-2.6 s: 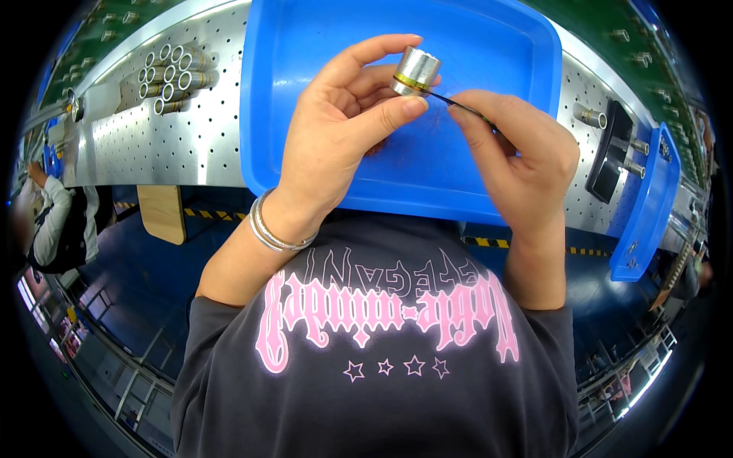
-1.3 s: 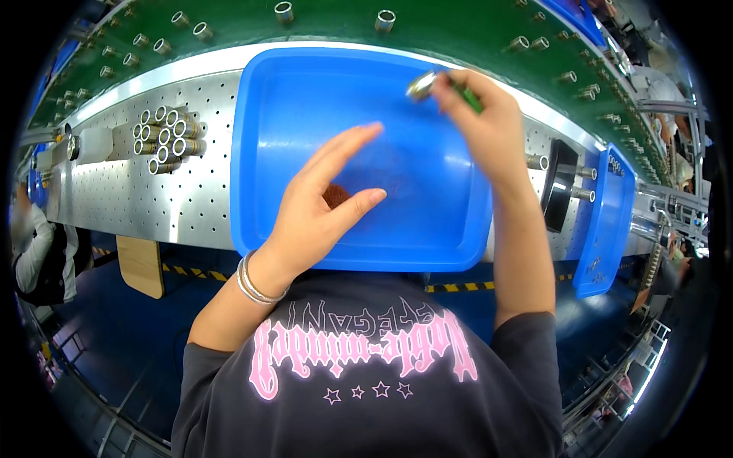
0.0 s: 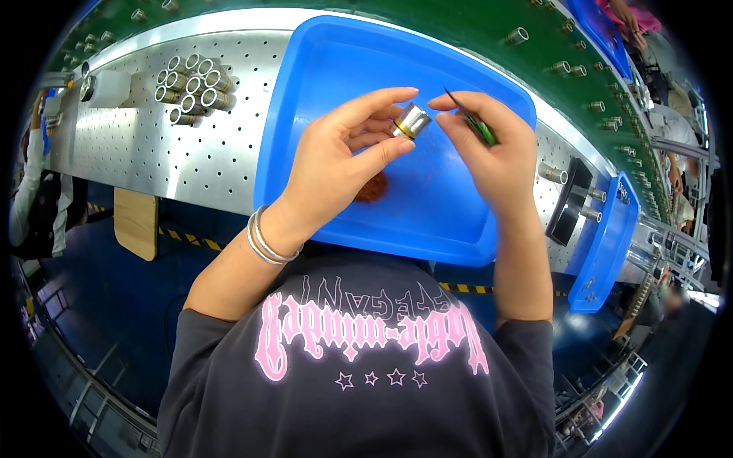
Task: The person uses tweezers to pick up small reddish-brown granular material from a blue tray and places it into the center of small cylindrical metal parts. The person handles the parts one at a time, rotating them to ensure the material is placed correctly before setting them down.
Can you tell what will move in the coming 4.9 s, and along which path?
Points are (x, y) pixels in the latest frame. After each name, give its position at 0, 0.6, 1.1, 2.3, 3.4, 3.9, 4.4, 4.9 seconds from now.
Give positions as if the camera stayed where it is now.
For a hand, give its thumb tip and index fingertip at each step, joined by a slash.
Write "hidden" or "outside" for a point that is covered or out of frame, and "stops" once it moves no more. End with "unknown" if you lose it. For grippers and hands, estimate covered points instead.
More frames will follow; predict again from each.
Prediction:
green-handled snips: (473, 120) (495, 140) (498, 141) (500, 143) (455, 148) stops
metal cylinder with yellow band: (410, 123) (408, 118) (424, 140) (429, 142) (414, 122) stops
left hand: (405, 146)/(410, 94) (397, 128)/(405, 89) (411, 153)/(413, 92) (420, 154)/(430, 114) (415, 138)/(410, 95) (409, 138)/(407, 95) unknown
right hand: (436, 125)/(436, 108) (451, 139)/(449, 132) (452, 148)/(455, 127) (465, 128)/(476, 133) (444, 145)/(447, 138) (442, 146)/(445, 139) (443, 146)/(447, 139) (426, 149)/(437, 135)

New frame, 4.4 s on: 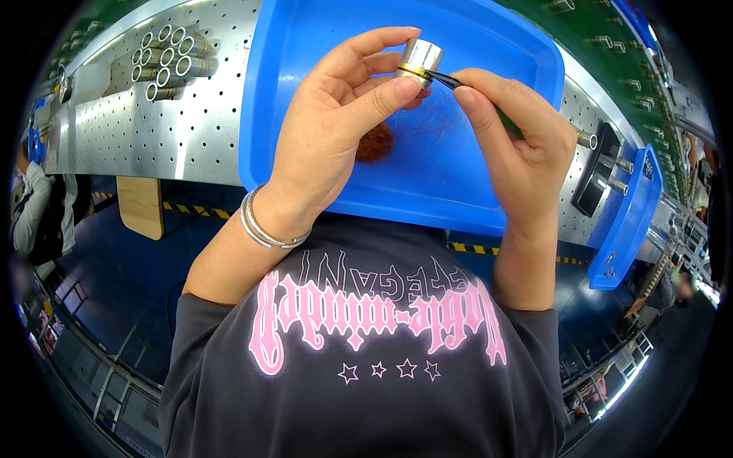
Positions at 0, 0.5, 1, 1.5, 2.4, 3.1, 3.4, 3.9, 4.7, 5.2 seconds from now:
green-handled snips: (472, 95) (474, 94) (497, 91) (506, 89) (521, 102) (478, 105) stops
right hand: (460, 94)/(464, 86) (439, 98)/(451, 81) (455, 86)/(469, 71) (463, 82)/(472, 69) (490, 97)/(504, 66) (458, 102)/(462, 88) (460, 103)/(464, 92) (459, 102)/(462, 92) (465, 98)/(464, 93) (458, 98)/(461, 90)

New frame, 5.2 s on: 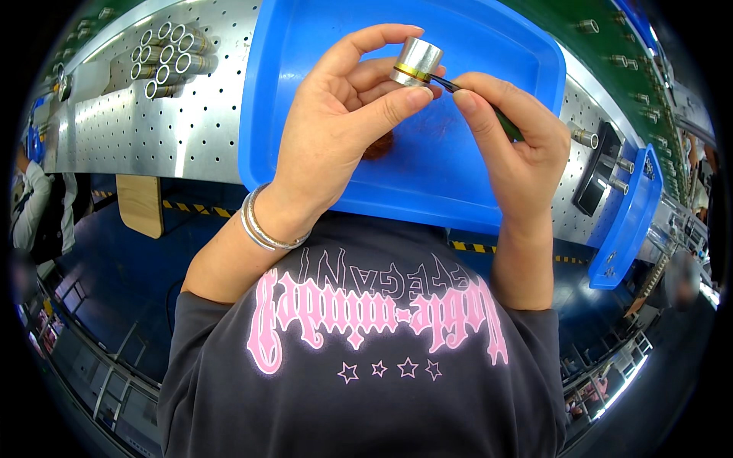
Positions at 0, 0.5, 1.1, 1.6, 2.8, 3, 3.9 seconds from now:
green-handled snips: (479, 101) (479, 101) (549, 24) outside (473, 107) (505, 85) (486, 100)
metal cylinder with yellow band: (417, 63) (420, 64) (502, 13) hidden hidden hidden hidden
metal cylinder with yellow band: hidden hidden hidden hidden (401, 65) (400, 62) (435, 95)
left hand: (421, 94)/(413, 35) (422, 95)/(414, 36) (427, 148)/(442, 101) (398, 129)/(414, 110) (412, 102)/(408, 44) (405, 90)/(395, 35) (426, 123)/(429, 55)
right hand: (458, 96)/(461, 88) (458, 96)/(463, 85) (516, 17)/(511, 14) outside (424, 99)/(428, 77) (454, 86)/(455, 88) (463, 96)/(461, 85)

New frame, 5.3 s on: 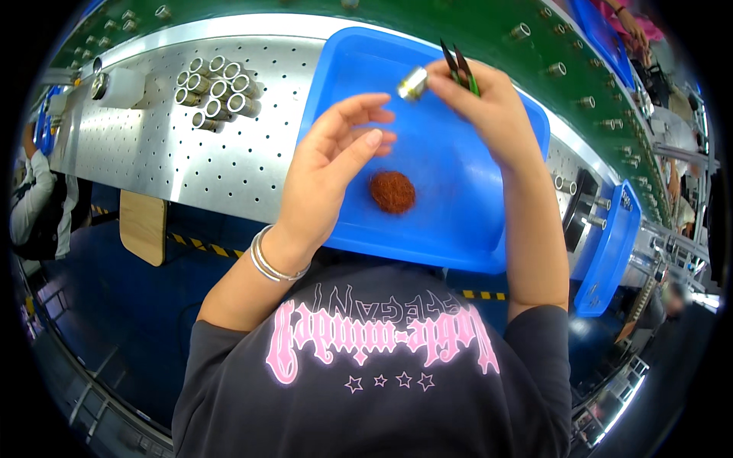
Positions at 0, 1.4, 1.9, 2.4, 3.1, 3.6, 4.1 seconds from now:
green-handled snips: (462, 71) (490, 188) (507, 152) (515, 157) (523, 153) (494, 110) (473, 166)
metal cylinder with yellow band: (413, 84) (425, 147) (435, 162) (433, 154) (436, 156) (429, 147) (428, 140)
left hand: (386, 143)/(391, 106) (419, 160)/(417, 114) (430, 174)/(431, 133) (420, 157)/(428, 128) (428, 167)/(431, 132) (424, 160)/(425, 124) (423, 156)/(420, 114)
right hand: (432, 78)/(424, 78) (457, 187)/(459, 172) (475, 157)/(477, 151) (483, 150)/(484, 151) (477, 149)/(474, 149) (482, 133)/(479, 116) (457, 166)/(461, 153)

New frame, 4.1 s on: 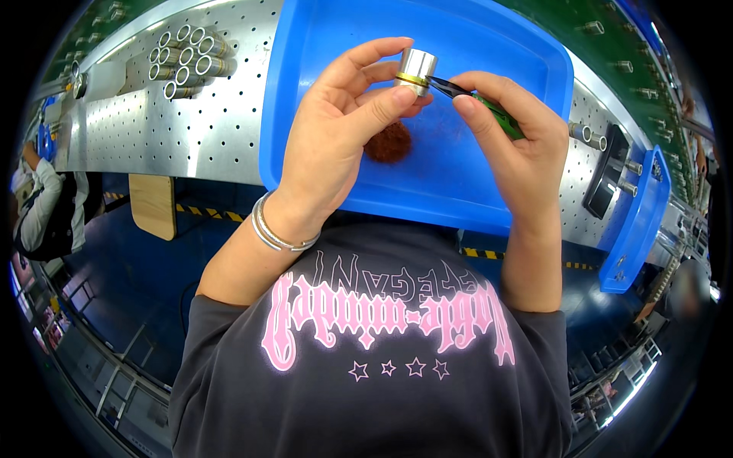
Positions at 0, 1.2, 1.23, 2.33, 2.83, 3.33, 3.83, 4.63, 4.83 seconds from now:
green-handled snips: (479, 103) (484, 101) (483, 101) (505, 113) (493, 111) (482, 111) (481, 79) outside outside
metal cylinder with yellow band: (416, 71) (419, 77) (419, 77) (433, 93) (421, 70) (429, 77) (438, 74) outside outside
left hand: (409, 90)/(406, 43) (406, 82)/(416, 52) (408, 82)/(417, 53) (427, 105)/(442, 71) (420, 90)/(418, 43) (428, 101)/(423, 47) (438, 117)/(423, 42) (382, 88)/(398, 89) (344, 55)/(356, 31)
right hand: (458, 103)/(462, 88) (451, 99)/(461, 91) (451, 100)/(461, 92) (471, 106)/(482, 90) (471, 115)/(482, 85) (465, 110)/(464, 98) (460, 71)/(456, 62) outside outside

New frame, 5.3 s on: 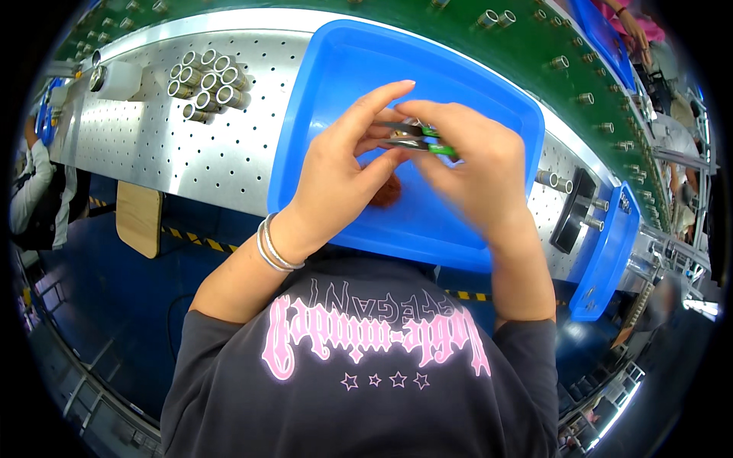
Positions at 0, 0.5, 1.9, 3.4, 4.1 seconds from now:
green-handled snips: (424, 140) (465, 170) (483, 149) (455, 155) (466, 147)
metal cylinder with yellow band: (404, 129) (402, 125) (419, 143) (408, 125) (412, 129)
left hand: (402, 151)/(404, 89) (396, 138)/(399, 95) (411, 159)/(420, 120) (407, 144)/(403, 97) (396, 133)/(407, 102)
right hand: (421, 144)/(407, 118) (435, 170)/(440, 159) (453, 152)/(460, 141) (440, 152)/(446, 144) (440, 144)/(447, 133)

